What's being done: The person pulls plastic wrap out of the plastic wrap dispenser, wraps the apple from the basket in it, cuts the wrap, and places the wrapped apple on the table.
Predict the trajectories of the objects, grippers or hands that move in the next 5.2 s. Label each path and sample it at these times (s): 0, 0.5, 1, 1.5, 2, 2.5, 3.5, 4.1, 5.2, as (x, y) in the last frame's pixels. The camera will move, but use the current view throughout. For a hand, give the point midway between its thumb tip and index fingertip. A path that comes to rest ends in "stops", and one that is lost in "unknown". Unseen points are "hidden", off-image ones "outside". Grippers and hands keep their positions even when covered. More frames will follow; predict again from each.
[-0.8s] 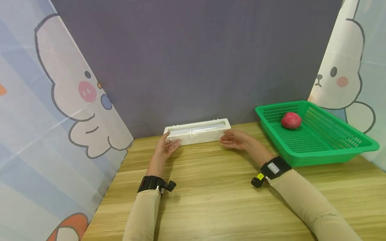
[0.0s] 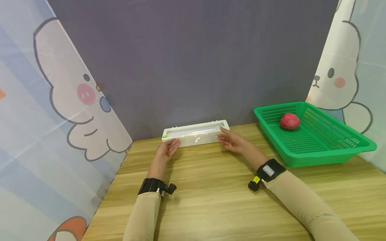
clear plastic wrap sheet: (196, 136) (196, 138) (195, 137) (196, 137) (195, 136) (195, 134) (194, 128) (193, 125) (192, 119)
left hand: (171, 140) (170, 139) (171, 141) (169, 141) (168, 139) (167, 136) (164, 128) (162, 123) (157, 115)
right hand: (219, 133) (218, 135) (217, 135) (219, 134) (219, 132) (219, 129) (220, 121) (221, 116) (225, 106)

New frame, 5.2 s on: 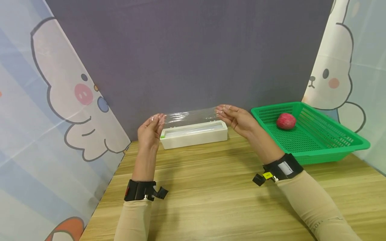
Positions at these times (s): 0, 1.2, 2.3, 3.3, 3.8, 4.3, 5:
clear plastic wrap sheet: (191, 119) (190, 115) (189, 113) (192, 156) (201, 165) (203, 174) (204, 175)
left hand: (155, 114) (147, 108) (143, 105) (155, 176) (186, 179) (194, 195) (196, 200)
right hand: (223, 106) (226, 97) (230, 93) (227, 146) (233, 177) (239, 196) (227, 175)

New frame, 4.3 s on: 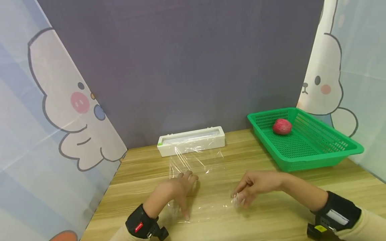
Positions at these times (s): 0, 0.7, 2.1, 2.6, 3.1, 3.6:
left hand: (192, 202) (194, 208) (190, 208) (188, 201) (188, 197) (192, 186)
right hand: (238, 203) (225, 181) (230, 200) (230, 200) (224, 173) (237, 126)

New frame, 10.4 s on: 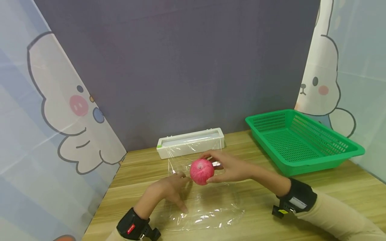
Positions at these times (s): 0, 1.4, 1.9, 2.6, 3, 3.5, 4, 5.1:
clear plastic wrap sheet: (201, 187) (201, 185) (200, 184) (200, 184) (200, 184) (200, 183) (200, 181) (199, 172)
red apple: (202, 172) (199, 190) (199, 190) (199, 190) (199, 190) (199, 190) (199, 190) (203, 187)
left hand: (189, 200) (188, 203) (181, 205) (172, 227) (166, 232) (163, 228) (162, 219) (169, 199)
right hand: (203, 174) (200, 194) (200, 194) (224, 195) (243, 221) (245, 221) (247, 219) (239, 187)

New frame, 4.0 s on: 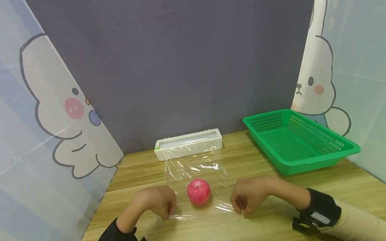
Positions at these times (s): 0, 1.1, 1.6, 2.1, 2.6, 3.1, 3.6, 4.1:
clear plastic wrap sheet: (199, 182) (198, 174) (197, 176) (197, 176) (197, 176) stops
left hand: (162, 222) (168, 202) (168, 204) (168, 206) (198, 194) (201, 197) (200, 193) (201, 189)
right hand: (247, 219) (238, 187) (227, 188) (228, 187) (228, 187) (229, 187) (224, 185) (211, 187)

